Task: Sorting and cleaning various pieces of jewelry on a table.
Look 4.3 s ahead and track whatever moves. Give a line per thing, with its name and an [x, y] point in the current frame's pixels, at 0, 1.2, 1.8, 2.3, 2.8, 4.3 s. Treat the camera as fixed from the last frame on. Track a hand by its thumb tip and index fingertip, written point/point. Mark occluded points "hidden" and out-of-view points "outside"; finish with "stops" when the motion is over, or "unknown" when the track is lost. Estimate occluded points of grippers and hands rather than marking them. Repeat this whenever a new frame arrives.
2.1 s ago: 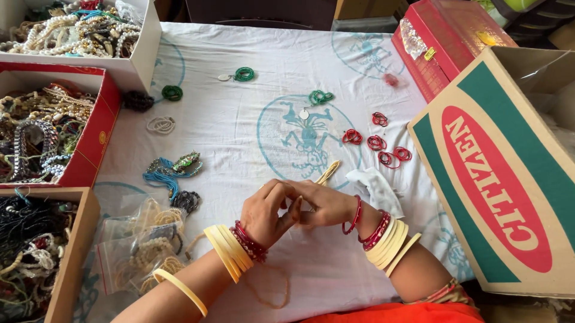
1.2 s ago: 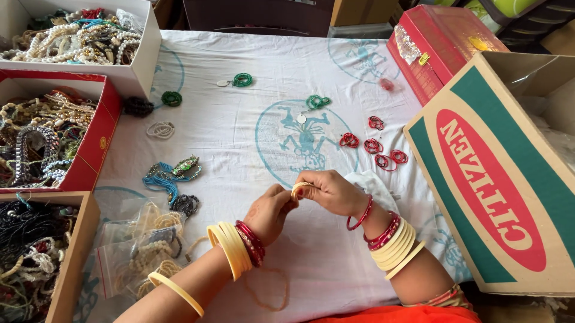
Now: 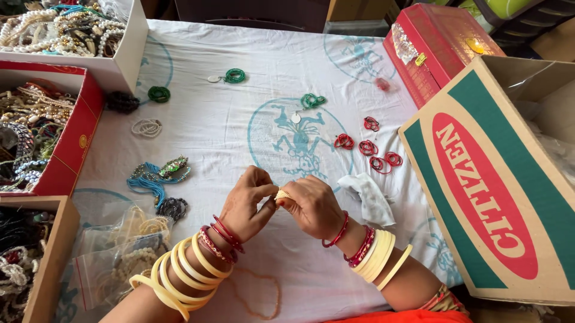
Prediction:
cream multi-strand bead necklace: [281, 196] [287, 199] [283, 195] [280, 192] [286, 172] hidden
left hand: [275, 201]/[279, 191] [278, 207]/[278, 189] [283, 215]/[281, 203] [282, 206]/[278, 204] [271, 181]/[268, 171] [233, 54]/[230, 79]
right hand: [277, 200]/[286, 196] [291, 183]/[275, 193] [283, 183]/[277, 197] [285, 179]/[282, 195] [290, 173]/[278, 175] [278, 202]/[275, 168]

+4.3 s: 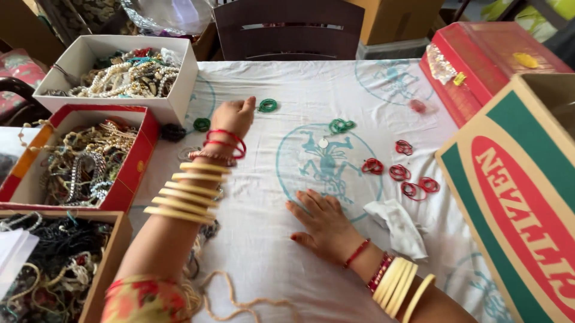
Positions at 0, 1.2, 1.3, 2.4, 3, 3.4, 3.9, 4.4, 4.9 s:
blue bead necklace with pendant: hidden hidden hidden [292, 231] [276, 181] [288, 197] [286, 201] [298, 192] [316, 189]
white cleaning cloth: [397, 227] [397, 227] [397, 227] [397, 227] [395, 223] [393, 220] [391, 217] [266, 215] [265, 218]
left hand: [251, 97]/[250, 119] [237, 186]/[220, 155] [229, 194]/[212, 172] [289, 202]/[284, 193] [253, 168]/[244, 167] [264, 192]/[252, 185] [260, 211]/[248, 202] [260, 226]/[252, 207] [264, 224]/[260, 207]
right hand: [292, 236]/[289, 202] [290, 235]/[283, 203] [290, 236]/[283, 203] [310, 233]/[303, 233] [334, 189]/[328, 194] [351, 172]/[345, 166] [383, 210]/[378, 183] [280, 234]/[267, 214] [289, 227]/[280, 211]

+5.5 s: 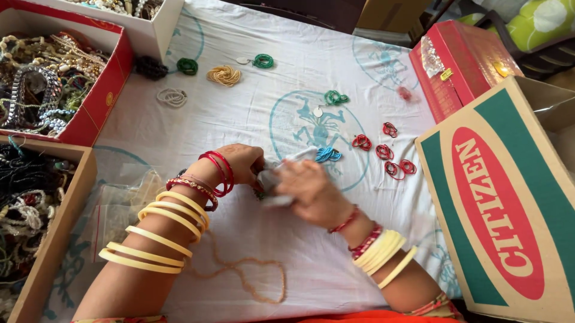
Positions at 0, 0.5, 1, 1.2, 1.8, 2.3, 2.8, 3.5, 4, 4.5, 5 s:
blue bead necklace with pendant: [322, 156] [282, 177] [291, 173] [313, 163] [309, 171] [271, 172] [337, 127] [291, 159] [279, 165] [307, 157] [294, 176]
white cleaning cloth: [280, 179] [304, 150] [330, 148] [291, 184] [366, 163] [369, 167] [371, 167] [345, 141] [304, 140] [267, 161] [335, 130]
left hand: [261, 190]/[257, 170] [265, 192]/[256, 172] [263, 192]/[256, 172] [259, 190]/[255, 171] [311, 171]/[297, 157] [334, 161]/[332, 158] [377, 69]/[368, 66] [262, 179]/[250, 175] [255, 189]/[248, 181] [253, 190]/[251, 179] [250, 202]/[249, 193]
right hand: [294, 195]/[280, 181] [320, 175]/[304, 163] [333, 167]/[322, 158] [304, 193]/[283, 187] [358, 157]/[359, 153] [363, 157]/[360, 152] [362, 155]/[361, 153] [348, 150]/[347, 138] [320, 162]/[312, 152] [287, 188]/[273, 175] [344, 153]/[337, 143]

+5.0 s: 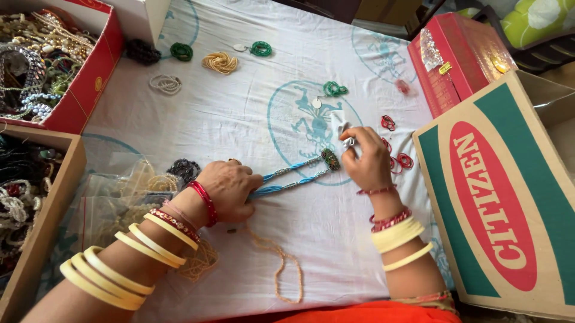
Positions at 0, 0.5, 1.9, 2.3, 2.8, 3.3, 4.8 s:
white cleaning cloth: [342, 131] [336, 139] [319, 151] [341, 141] [333, 146] [343, 147] [342, 153]
left hand: [248, 203]/[247, 193] [258, 198]/[246, 195] [261, 198]/[246, 192] [260, 199]/[245, 193] [259, 198]/[244, 193] [259, 198]/[245, 189] [253, 199]/[250, 193]
right hand: [347, 153]/[340, 143] [345, 154]/[332, 145] [339, 161]/[329, 138] [352, 153]/[342, 135] [344, 158]/[333, 140] [354, 151]/[346, 136] [342, 155]/[332, 143]

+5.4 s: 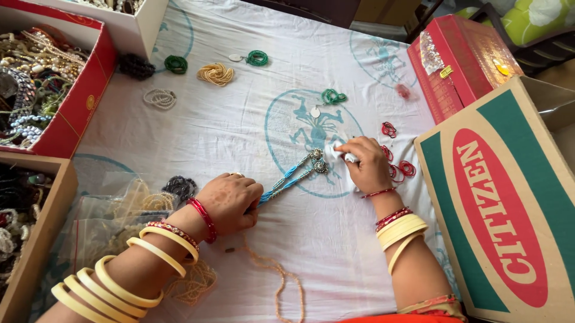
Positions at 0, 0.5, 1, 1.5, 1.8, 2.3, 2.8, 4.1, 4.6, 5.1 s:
blue bead necklace with pendant: [291, 178] [292, 179] [293, 178] [289, 180] [288, 180] [291, 179] [285, 181] [290, 156] [294, 163] [295, 164]
white cleaning cloth: [340, 154] [338, 162] [338, 159] [329, 170] [328, 170] [328, 159] [314, 159] [341, 155] [326, 171] [323, 178]
left hand: [252, 214]/[248, 207] [252, 215]/[248, 207] [250, 215]/[245, 208] [251, 213]/[246, 207] [252, 212]/[247, 206] [254, 213]/[253, 201] [263, 208]/[255, 195] [288, 159]/[302, 149] [291, 160]/[299, 156] [291, 163]/[299, 159]
right hand: [347, 162]/[336, 151] [343, 167]/[332, 159] [345, 164]/[330, 150] [338, 172]/[322, 167] [335, 169]/[326, 161] [332, 162]/[324, 149] [324, 163]/[315, 145] [345, 151]/[339, 148] [331, 177]/[321, 168] [327, 184]/[316, 175]

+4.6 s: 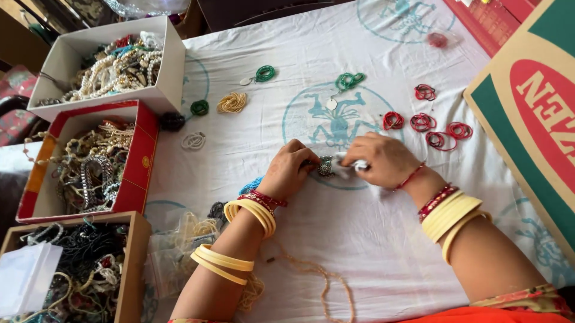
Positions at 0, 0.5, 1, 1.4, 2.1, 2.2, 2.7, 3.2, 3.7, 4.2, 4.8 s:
blue bead necklace with pendant: [314, 168] [317, 168] [256, 186] [322, 169] [311, 169] [310, 169] [257, 184] [321, 166] [323, 167] [323, 168] [321, 172]
white cleaning cloth: [349, 166] [344, 175] [334, 172] [351, 163] [335, 162] [333, 162] [324, 170] [354, 162] [353, 164] [347, 160] [433, 143]
left hand: [311, 166]/[317, 159] [312, 167]/[319, 161] [312, 169]/[319, 159] [316, 171]/[321, 163] [321, 175]/[319, 163] [321, 176]/[319, 164] [318, 177]/[318, 162] [317, 173]/[318, 167] [317, 173]/[320, 168] [318, 172]/[319, 167] [320, 181]/[327, 152]
right hand: [357, 171]/[343, 165] [353, 180]/[336, 174] [344, 179]/[328, 168] [356, 163]/[346, 155] [342, 168]/[333, 150] [342, 174]/[328, 153] [339, 180]/[327, 164] [359, 161]/[353, 159] [361, 172]/[353, 172] [354, 165]/[341, 154] [354, 173]/[354, 146]

